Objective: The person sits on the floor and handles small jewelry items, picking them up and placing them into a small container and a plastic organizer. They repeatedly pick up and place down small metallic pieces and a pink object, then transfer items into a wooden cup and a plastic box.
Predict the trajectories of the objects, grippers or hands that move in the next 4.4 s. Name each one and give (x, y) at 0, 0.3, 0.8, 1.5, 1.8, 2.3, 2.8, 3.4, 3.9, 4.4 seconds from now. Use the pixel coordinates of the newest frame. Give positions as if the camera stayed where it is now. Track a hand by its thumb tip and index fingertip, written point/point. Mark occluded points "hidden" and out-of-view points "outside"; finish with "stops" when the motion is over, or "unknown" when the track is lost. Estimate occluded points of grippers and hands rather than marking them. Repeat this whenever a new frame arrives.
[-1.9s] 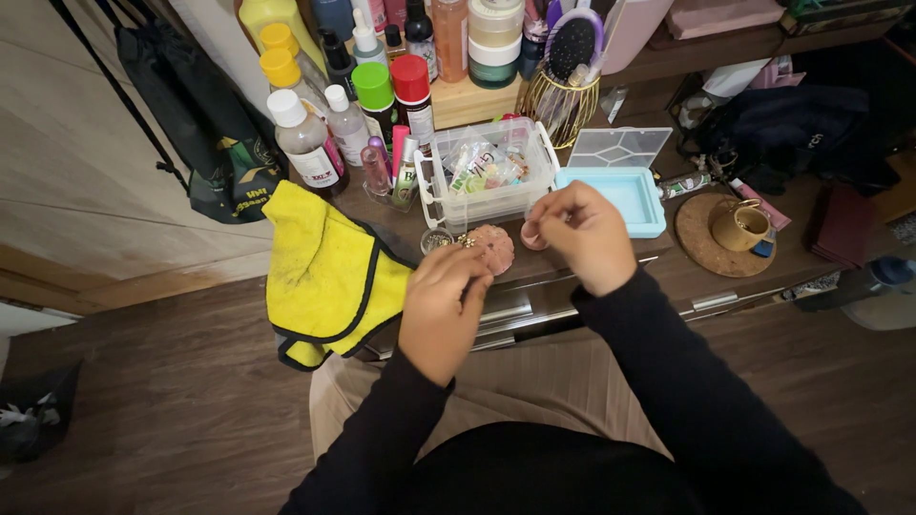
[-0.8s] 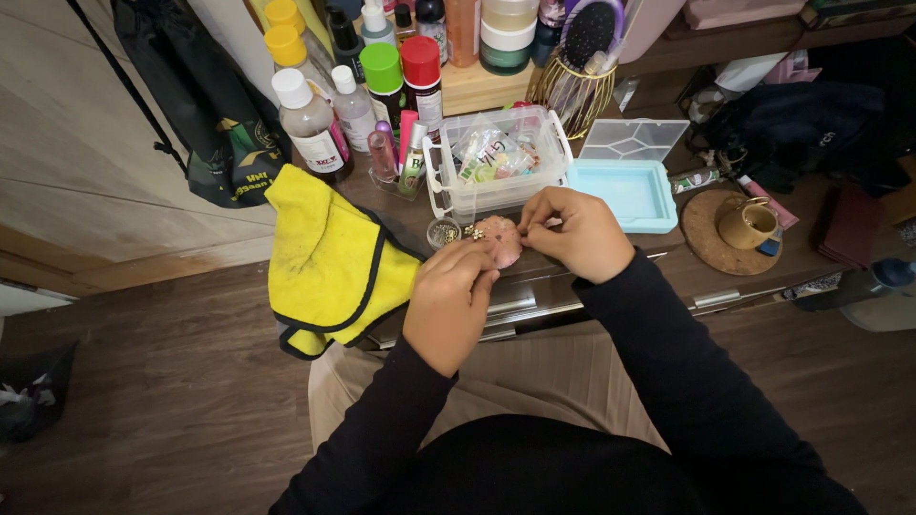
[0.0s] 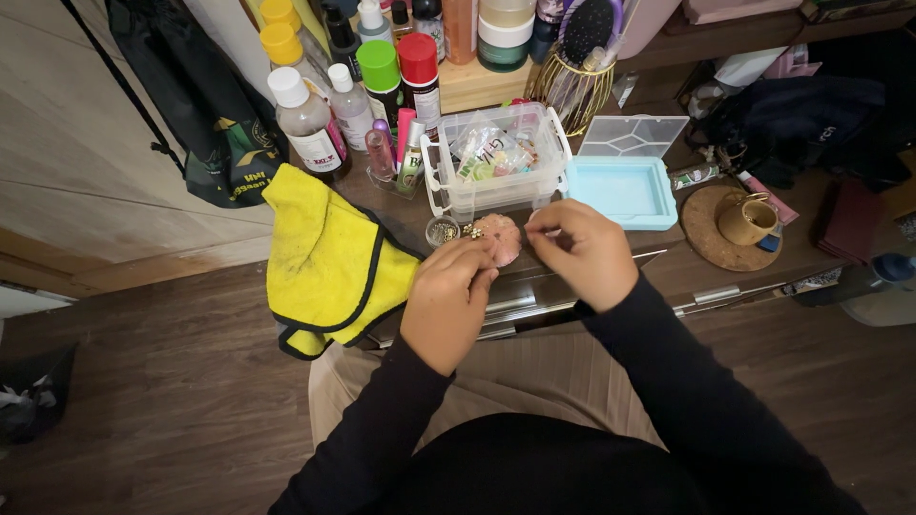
left hand: (498, 271)/(494, 270) (498, 270)/(494, 270) (495, 269)/(491, 267) (498, 252)/(497, 250) (507, 255)/(503, 254) (512, 268)/(510, 265) (512, 284)/(511, 279) (498, 275)/(499, 275) (501, 281)/(499, 283) (501, 281)/(498, 287)
right hand: (530, 238)/(529, 228) (529, 236)/(524, 231) (529, 236)/(523, 227) (511, 267)/(512, 258) (521, 257)/(518, 246) (520, 263)/(522, 258) (513, 283)/(519, 276) (534, 229)/(537, 225) (524, 233)/(525, 225) (517, 237)/(521, 231)

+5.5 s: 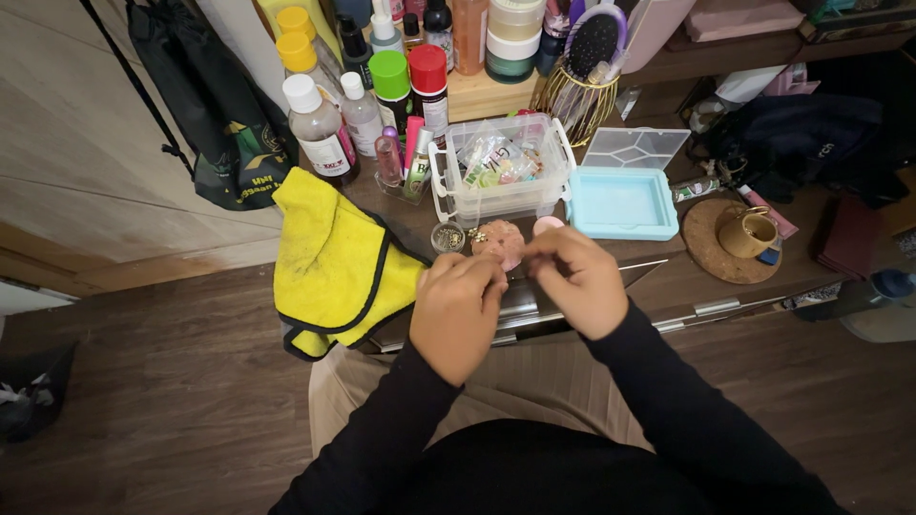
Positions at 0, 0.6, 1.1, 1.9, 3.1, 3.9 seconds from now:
small clear jar of pins: (448, 237) (448, 237) (448, 237) (448, 237) (448, 237) (466, 262)
round pink jar lid: (548, 226) (548, 226) hidden hidden (550, 229) (515, 249)
left hand: (504, 285)/(499, 289) (508, 282)/(501, 287) (509, 289)/(504, 297) (510, 290)/(505, 298) (493, 272)/(494, 275) (482, 280)/(457, 253)
right hand: (538, 263)/(523, 253) (524, 267)/(521, 266) (504, 239)/(503, 230) (507, 254)/(498, 247) (570, 224)/(559, 218) (523, 273)/(519, 248)

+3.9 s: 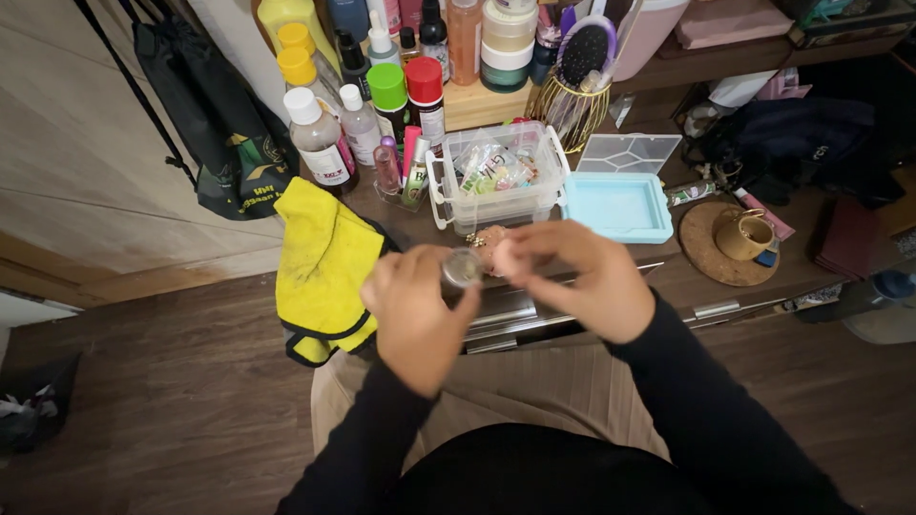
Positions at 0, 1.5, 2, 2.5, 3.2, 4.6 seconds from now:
small clear jar of pins: (461, 270) (509, 336) (512, 332) (511, 337) (507, 345) (507, 161)
round pink jar lid: (507, 257) (527, 338) (529, 332) (528, 339) (523, 350) (507, 153)
left hand: (477, 288)/(452, 262) (505, 327)/(536, 309) (511, 339)/(535, 304) (513, 350)/(531, 304) (519, 362)/(529, 315) (494, 315)/(487, 265)
right hand: (515, 281)/(511, 257) (541, 364)/(538, 351) (524, 396)/(528, 295) (523, 403)/(510, 308) (524, 369)/(510, 323) (515, 172)/(523, 160)

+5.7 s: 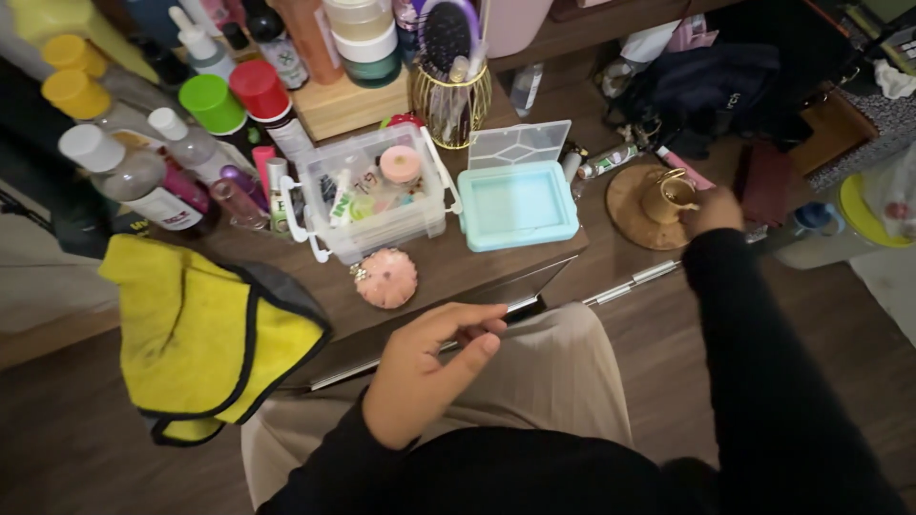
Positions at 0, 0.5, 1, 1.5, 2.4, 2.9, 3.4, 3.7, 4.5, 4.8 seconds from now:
wooden cup: (668, 197) (688, 202) (749, 185) (585, 246) (468, 329) (470, 325) (464, 308) (462, 306) (455, 308) (454, 310)
round gold brooch: hidden hidden hidden hidden (459, 329) (461, 308) (463, 292) (469, 278) (462, 184) (465, 185)
left hand: (493, 339)/(506, 313) (499, 341)/(511, 317) (493, 342)/(508, 322) (481, 341)/(471, 292) (486, 348)/(471, 285) (495, 359)/(473, 290) (499, 348)/(454, 265) (497, 344)/(450, 261) (492, 347)/(445, 265) (492, 348)/(442, 269)
right hand: (679, 217)/(689, 199) (684, 206)/(692, 191) (744, 202)/(767, 192) (633, 286)/(613, 262) (465, 321)/(472, 312) (469, 301)/(478, 320) (478, 281)/(479, 283) (479, 267)/(474, 269) (471, 177)/(477, 170) (477, 180)/(484, 173)

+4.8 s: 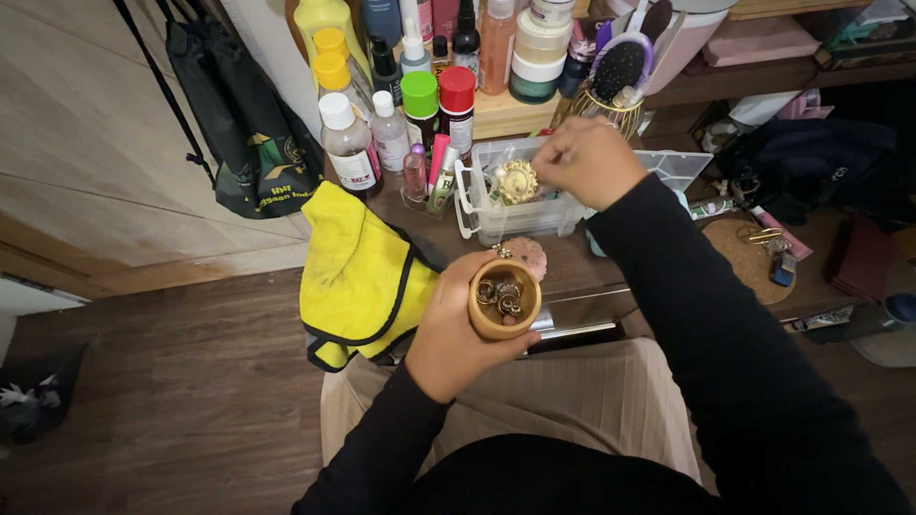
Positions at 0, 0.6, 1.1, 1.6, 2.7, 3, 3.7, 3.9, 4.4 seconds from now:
round gold brooch: (515, 182) (526, 172) (545, 147) (550, 152) (544, 154) (507, 187) stops
right hand: (528, 178)/(536, 172) (535, 175)/(539, 167) (555, 138)/(556, 139) (554, 137)/(562, 140) (554, 148)/(562, 145) (517, 200)/(519, 194) (519, 192)/(521, 176) (510, 193)/(498, 179) (504, 181)/(505, 181)

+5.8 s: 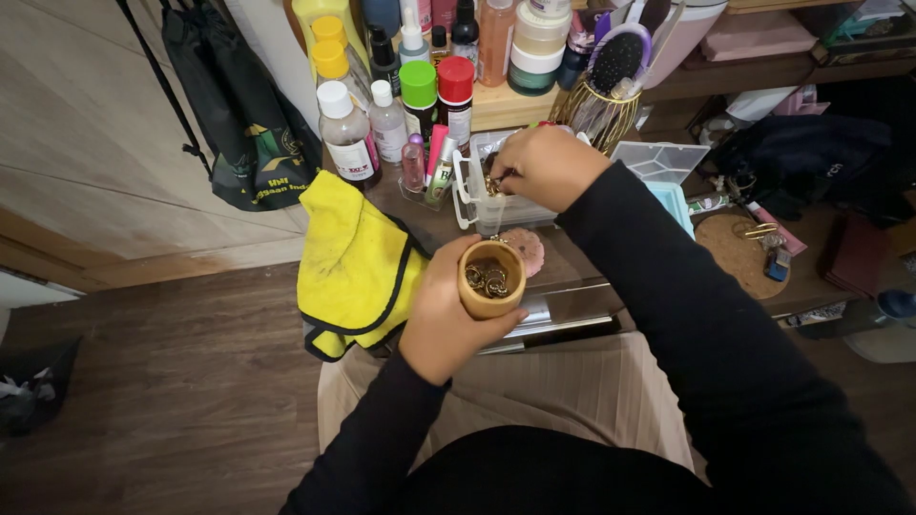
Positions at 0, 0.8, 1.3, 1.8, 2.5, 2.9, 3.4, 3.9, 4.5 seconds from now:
wooden cup: (491, 279) (488, 274) (482, 252) (491, 258) (493, 274) stops
small metal earring: hidden hidden hidden hidden (545, 154) (544, 213) (542, 246) (559, 245) (574, 246)
left hand: (525, 319)/(479, 240) (524, 312)/(478, 235) (515, 286)/(464, 224) (522, 298)/(476, 227) (524, 307)/(483, 248) stops
right hand: (503, 186)/(503, 176) (502, 187)/(505, 178) (503, 184)/(503, 174) (505, 184)/(510, 172) (552, 157)/(535, 151) (560, 213)/(531, 202) (553, 249)/(525, 232) (562, 254)/(559, 243) (577, 256)/(580, 242)

